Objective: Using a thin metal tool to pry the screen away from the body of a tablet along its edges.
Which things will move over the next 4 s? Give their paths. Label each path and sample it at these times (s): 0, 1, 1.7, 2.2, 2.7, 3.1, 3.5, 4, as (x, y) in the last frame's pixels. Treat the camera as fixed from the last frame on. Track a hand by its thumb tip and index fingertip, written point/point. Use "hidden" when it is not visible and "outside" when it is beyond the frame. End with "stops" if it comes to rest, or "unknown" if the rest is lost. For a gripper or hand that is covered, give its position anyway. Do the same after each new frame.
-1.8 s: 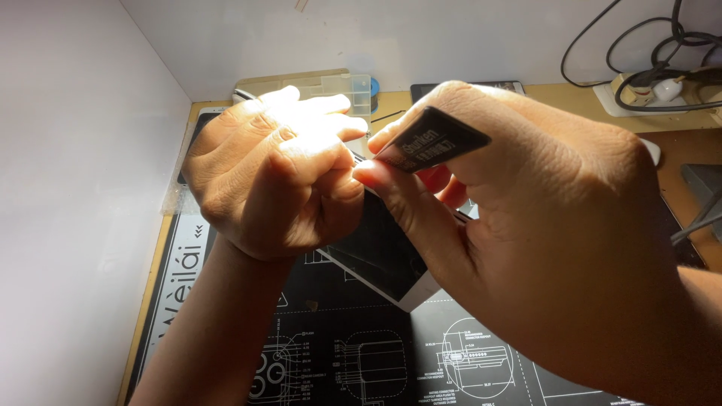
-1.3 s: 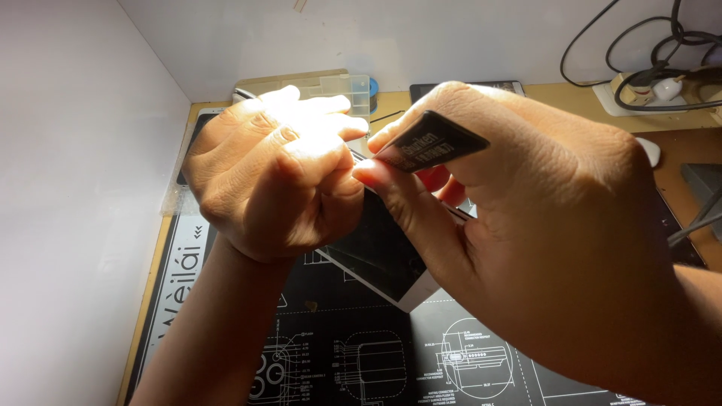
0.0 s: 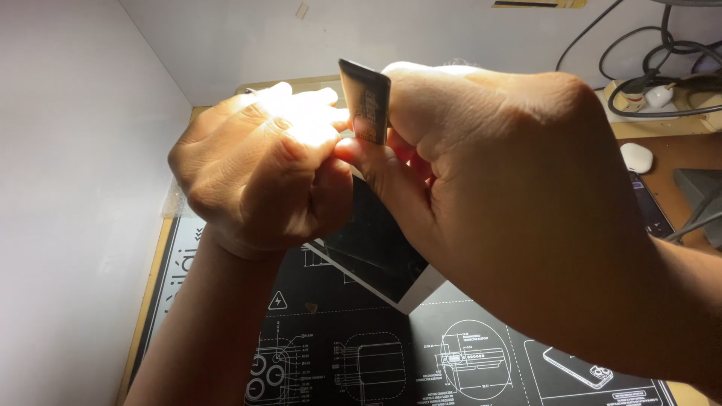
white tablet: (372, 231) (352, 223) (342, 230) stops
thin metal pry tool with black handle: (367, 104) (376, 100) (336, 110) (320, 101) (298, 86) (309, 88) (328, 87) (306, 87)
left hand: (333, 157)/(318, 151) (239, 100)/(278, 120) (213, 115)/(269, 134) (211, 117)/(269, 133) (210, 119)/(265, 138) (208, 118)/(258, 145) (217, 119)/(269, 137) (210, 124)/(263, 143)
right hand: (352, 117)/(424, 157) (365, 128)/(430, 172) (332, 138)/(407, 180) (319, 128)/(392, 166) (289, 127)/(366, 144) (288, 126)/(363, 168) (325, 153)/(351, 145) (322, 133)/(352, 129)

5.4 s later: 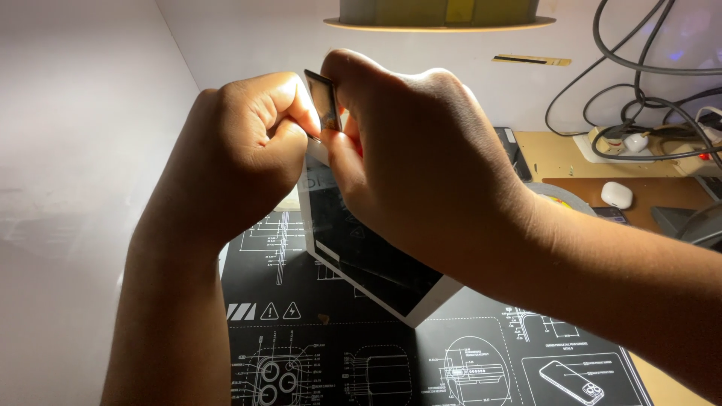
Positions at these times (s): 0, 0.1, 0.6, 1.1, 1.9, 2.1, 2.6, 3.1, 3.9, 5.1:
white tablet: (372, 237) (372, 237) (371, 236) (373, 239) (381, 229) (399, 226) (420, 217) (380, 248) (350, 263) (361, 280)
thin metal pry tool with black handle: (324, 103) (323, 102) (324, 97) (330, 112) (402, 128) (433, 117) (527, 130) (515, 183) (464, 215) (458, 226)
left hand: (279, 137)/(296, 154) (277, 138)/(294, 155) (273, 140)/(291, 156) (281, 134)/(286, 156) (291, 130)/(322, 147) (344, 148)/(355, 128) (352, 127)/(343, 177) (375, 142)/(341, 181) (368, 170)/(360, 207) (390, 196)/(398, 188)
right hand: (340, 133)/(355, 121) (344, 133)/(357, 121) (347, 130)/(351, 122) (334, 132)/(349, 136) (384, 162)/(401, 165) (410, 158)/(413, 153) (489, 169)/(475, 153) (475, 202)/(476, 192) (433, 225)/(431, 216) (436, 232)/(428, 227)

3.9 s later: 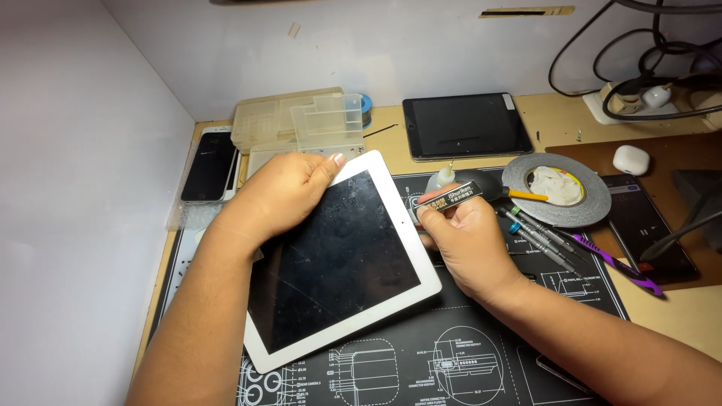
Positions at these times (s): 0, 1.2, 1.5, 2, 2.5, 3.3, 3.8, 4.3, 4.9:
white tablet: (327, 259) (337, 278) (342, 279) (339, 281) (336, 280) (329, 280) (327, 280) stops
thin metal pry tool with black handle: (448, 200) (443, 211) (441, 210) (438, 210) (442, 213) (445, 239) (447, 252) (454, 264) (459, 281)
left hand: (338, 159)/(335, 199) (363, 186)/(374, 176) (396, 202)/(396, 205) (403, 197)/(398, 204) (412, 204)/(397, 214) (387, 204)/(375, 206) (383, 205)/(370, 205) (379, 199)/(364, 200) (377, 198)/(360, 198)
right hand: (414, 213)/(413, 203) (419, 220)/(411, 215) (418, 220)/(410, 216) (415, 219)/(406, 216) (406, 226)/(404, 221) (419, 257)/(418, 246) (423, 281)/(421, 271) (426, 285)/(422, 280) (423, 300)/(428, 290)

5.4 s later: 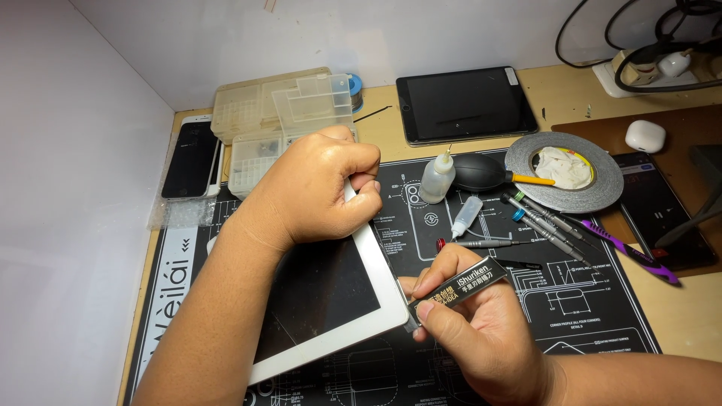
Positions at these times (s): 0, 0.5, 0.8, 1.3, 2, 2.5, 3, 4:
thin metal pry tool with black handle: (459, 286) (454, 278) (450, 274) (450, 275) (448, 284) (447, 285) (457, 302) (463, 294)
left hand: (364, 188)/(347, 190) (362, 183)/(348, 189) (358, 184)/(354, 192) (350, 206)/(356, 207) (403, 227)/(360, 223) (382, 225)/(354, 220) (375, 217)/(345, 214) (367, 209)/(340, 208)
right hand: (422, 310)/(425, 297) (416, 293)/(415, 280) (416, 289)/(407, 280) (419, 288)/(408, 281) (416, 300)/(407, 293) (415, 299)/(411, 291) (417, 314)/(420, 309) (426, 297)/(427, 292)

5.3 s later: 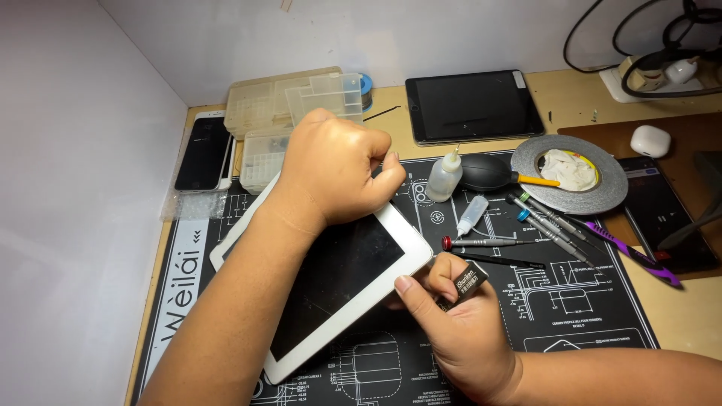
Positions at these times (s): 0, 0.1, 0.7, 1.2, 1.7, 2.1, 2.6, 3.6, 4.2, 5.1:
white tablet: (320, 257) (325, 254) (343, 253) (343, 258) (339, 257) (338, 242) stops
thin metal pry tool with black handle: (463, 284) (474, 282) (495, 301) (491, 307) (486, 293) (490, 243) (487, 225) (513, 201) (501, 201) (481, 218)
left hand: (384, 159)/(357, 178) (387, 148)/(357, 173) (420, 181)/(390, 191) (443, 202)/(405, 207) (466, 243)/(401, 206) (444, 148)/(396, 172) (415, 126)/(381, 161) (405, 128)/(378, 166) stops
right hand: (402, 280)/(449, 303) (409, 276)/(456, 299) (423, 287)/(479, 319) (419, 292)/(471, 320) (414, 290)/(468, 308) (429, 238)/(470, 263) (427, 220)/(466, 245) (467, 193)/(484, 181) (455, 198)/(470, 191) (432, 223)/(446, 216)

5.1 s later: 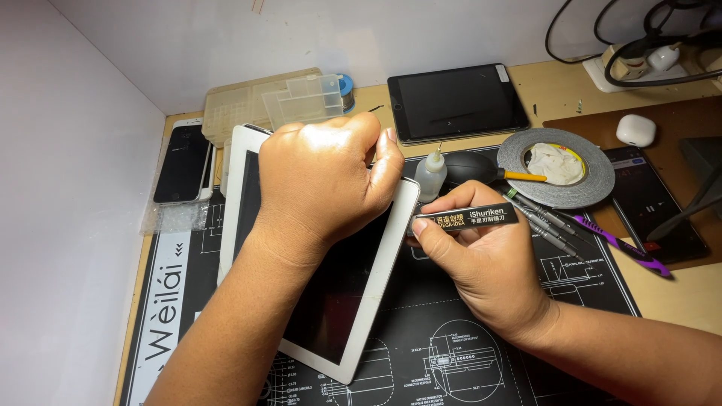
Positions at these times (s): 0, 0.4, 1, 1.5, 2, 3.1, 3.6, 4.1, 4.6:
white tablet: (316, 249) (317, 250) (316, 250) (316, 250) (318, 249) (316, 249) (302, 242) stops
thin metal pry tool with black handle: (465, 218) (460, 227) (457, 237) (452, 244) (448, 252) (443, 263) (426, 235) (427, 238) (430, 244)
left hand: (381, 135)/(358, 168) (381, 135)/(359, 167) (381, 137)/(360, 168) (380, 135)/(358, 168) (383, 136)/(358, 168) (381, 135)/(359, 168) (361, 121)/(337, 156) stops
right hand: (416, 225)/(430, 218) (412, 235)/(424, 228) (408, 243)/(419, 239) (404, 253)/(416, 250) (401, 265)/(410, 261) (395, 273)/(405, 269) (388, 260)/(397, 244) (389, 254)/(399, 241) (385, 256)/(397, 249)

